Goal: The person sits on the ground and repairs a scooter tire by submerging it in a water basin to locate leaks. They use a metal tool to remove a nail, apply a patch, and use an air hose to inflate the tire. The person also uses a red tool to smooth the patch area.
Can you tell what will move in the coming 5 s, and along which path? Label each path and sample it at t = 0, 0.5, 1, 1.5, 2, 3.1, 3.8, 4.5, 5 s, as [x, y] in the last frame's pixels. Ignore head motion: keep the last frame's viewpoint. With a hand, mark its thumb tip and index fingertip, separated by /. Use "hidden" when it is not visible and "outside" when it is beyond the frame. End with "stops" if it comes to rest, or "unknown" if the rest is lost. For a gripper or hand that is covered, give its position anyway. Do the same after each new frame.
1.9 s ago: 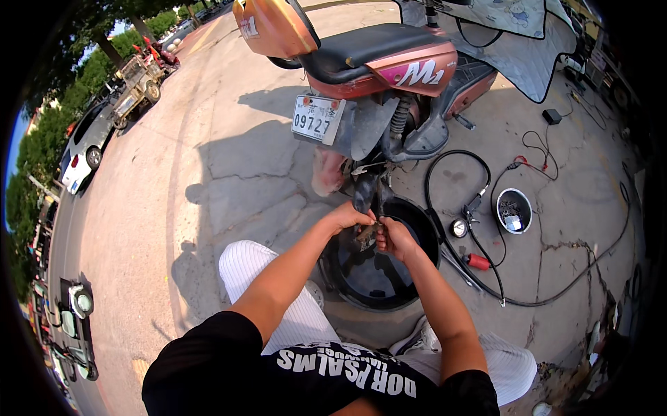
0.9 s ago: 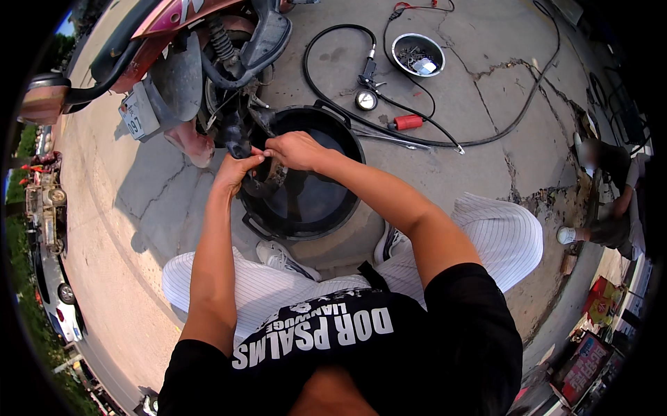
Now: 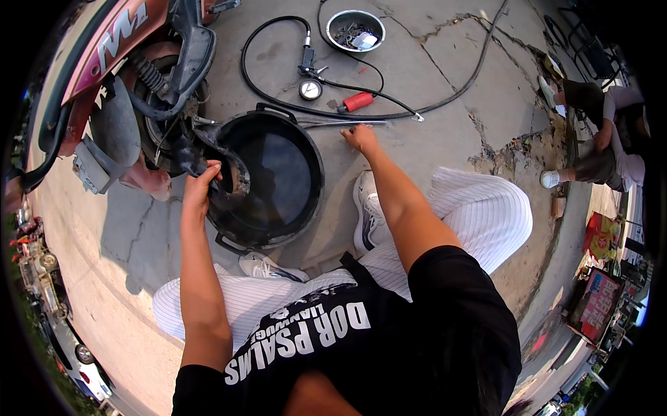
black rubber inner tube: [214, 172] [217, 176] [220, 163] [220, 171] [224, 172] [222, 185] [227, 200] [206, 241] [221, 240]
tire inflator with gauge and air hose: [308, 75] [312, 73] [273, 79] [258, 83] [261, 81] [286, 77] [286, 78] [273, 76] [272, 81]
small metal valve nut: [343, 133] [362, 146] stops
left hand: [218, 165]/[219, 164] [220, 166]/[219, 170] [205, 137]/[217, 146] [205, 142]/[215, 153] [210, 141]/[218, 154] [210, 165]/[219, 167] [205, 180]/[221, 175] [180, 227]/[201, 226] [188, 231]/[211, 224]
right hand: [342, 128]/[351, 129] [427, 86]/[415, 78] [241, 110]/[224, 96] [243, 144]/[226, 131] [243, 142]/[229, 132] [293, 48]/[304, 52] [277, 43]/[282, 54] [265, 31]/[266, 48] [270, 35]/[271, 51]

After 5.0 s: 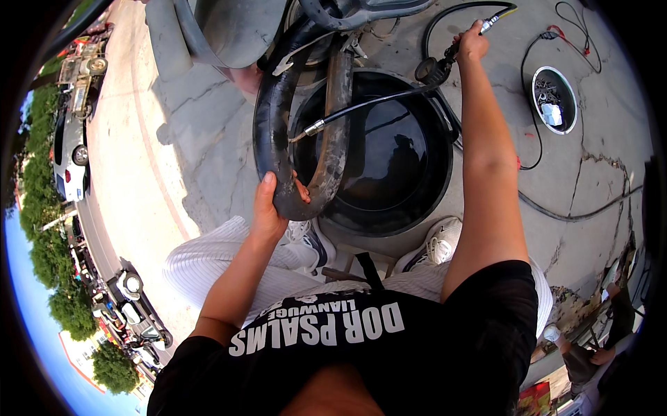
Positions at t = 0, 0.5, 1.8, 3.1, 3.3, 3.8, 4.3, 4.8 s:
black rubber inner tube: [295, 203] [297, 206] [305, 206] [314, 196] [301, 199] [305, 193] [328, 178] [350, 176]
tire inflator with gauge and air hose: [445, 62] [447, 66] [447, 70] [437, 70] [456, 72] [454, 62] [458, 73] [458, 73]
left hand: [264, 171]/[293, 174] [264, 175]/[295, 172] [271, 186]/[303, 177] [277, 166]/[298, 159] [260, 167]/[286, 161] [278, 147]/[241, 129] [311, 138]/[304, 140] [322, 135]/[318, 139]
right hand: [477, 20]/[464, 34] [477, 19]/[462, 35] [475, 23]/[460, 40] [342, 117]/[338, 112] [392, 79]/[394, 71] [533, 135]/[521, 153] [425, 107]/[435, 128] [366, 131]/[386, 113]

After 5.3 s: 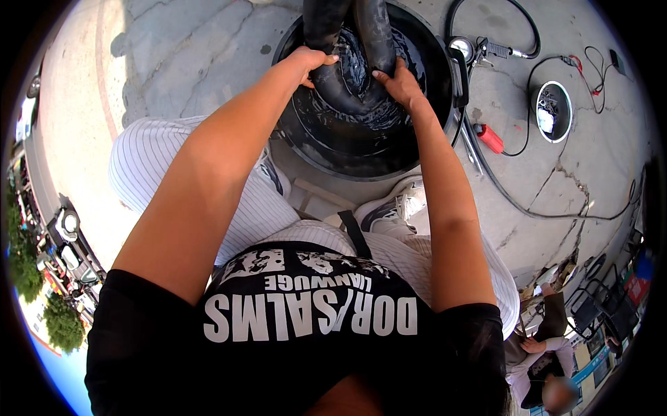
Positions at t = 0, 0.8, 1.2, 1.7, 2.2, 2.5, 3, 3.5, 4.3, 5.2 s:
black rubber inner tube: [352, 102] [354, 91] [356, 93] [354, 91] [355, 93] [355, 93] [355, 88] [348, 76] [337, 94] [346, 73]
left hand: [339, 56]/[321, 60] [349, 53]/[333, 64] [345, 56]/[329, 64] [348, 56]/[331, 64] [348, 57]/[331, 64] [346, 57]/[330, 64] [349, 56]/[331, 63] [344, 56]/[325, 61] [322, 52]/[315, 64] [370, 101]/[355, 72]
right hand: [376, 72]/[396, 60] [377, 78]/[397, 88] [375, 77]/[395, 87] [375, 77]/[392, 90] [377, 77]/[392, 89] [377, 76]/[390, 89] [376, 76]/[386, 91] [373, 76]/[389, 80] [359, 106]/[356, 79] [328, 109]/[361, 85]

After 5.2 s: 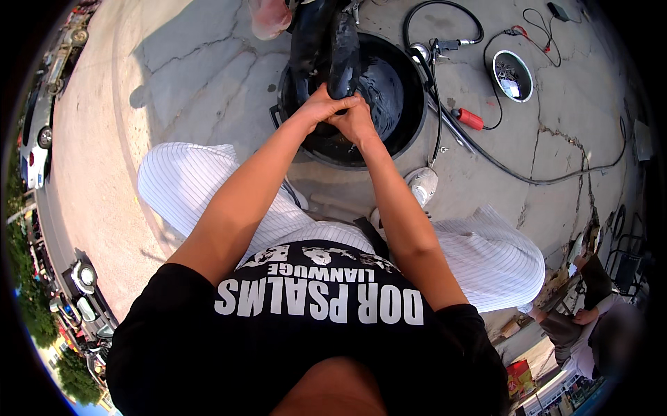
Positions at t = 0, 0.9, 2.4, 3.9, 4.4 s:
black rubber inner tube: [336, 88] [343, 107] [344, 107] [339, 104] [343, 91]
left hand: [356, 100]/[342, 87] [356, 101]/[360, 98] [361, 90]/[362, 91] [354, 95]/[349, 95] [362, 98]/[352, 94]
right hand: [328, 120]/[349, 98] [368, 70]/[363, 83] [392, 94]/[389, 91] [366, 129]/[366, 117] [373, 122]/[372, 108]

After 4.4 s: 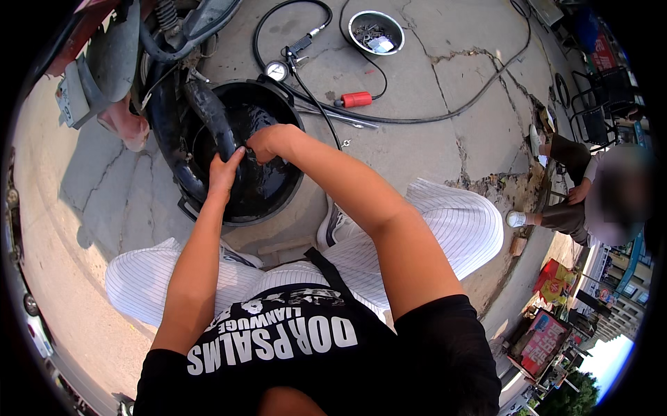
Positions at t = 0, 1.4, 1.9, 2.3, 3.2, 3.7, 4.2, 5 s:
metal bowl of small parts: [375, 33] [405, 75] [408, 83] stops
right hand: [265, 162]/[259, 149] [415, 97]/[413, 100] [422, 109]/[423, 105] [395, 79]/[392, 77] [403, 83]/[403, 81] [402, 82]/[400, 81] [396, 74]/[393, 71] [286, 197]/[283, 198]

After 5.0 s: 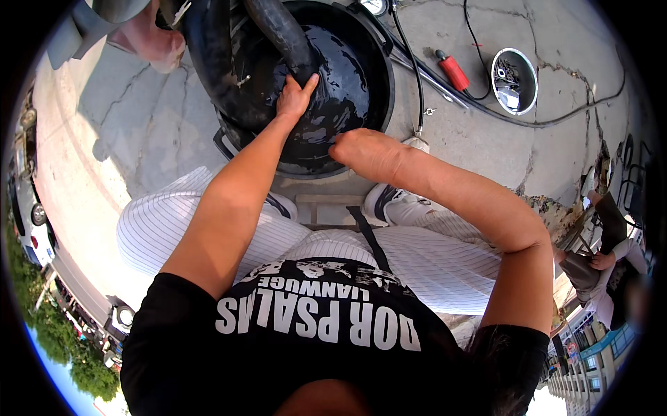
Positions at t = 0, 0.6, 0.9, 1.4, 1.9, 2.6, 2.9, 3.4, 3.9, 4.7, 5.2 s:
black rubber inner tube: [300, 75] [308, 78] [310, 90] [293, 95] [298, 99] [300, 98] [300, 98] [301, 98] [304, 95] stops
left hand: [318, 76]/[292, 76] [319, 75]/[308, 72] [314, 74]/[316, 74] [279, 71]/[306, 80] [290, 76]/[308, 81] [291, 77]/[307, 82] [291, 77]/[306, 81] [291, 78]/[305, 81] [299, 80]/[304, 81] stops
right hand: [353, 160]/[349, 159] [327, 150]/[322, 151] [323, 146]/[316, 144] [329, 96]/[328, 88] [323, 83]/[330, 82] [325, 84]/[329, 84] [325, 84]/[330, 84] [325, 85]/[330, 84] [324, 90]/[326, 89] [331, 88]/[332, 87] [332, 88]/[334, 90]

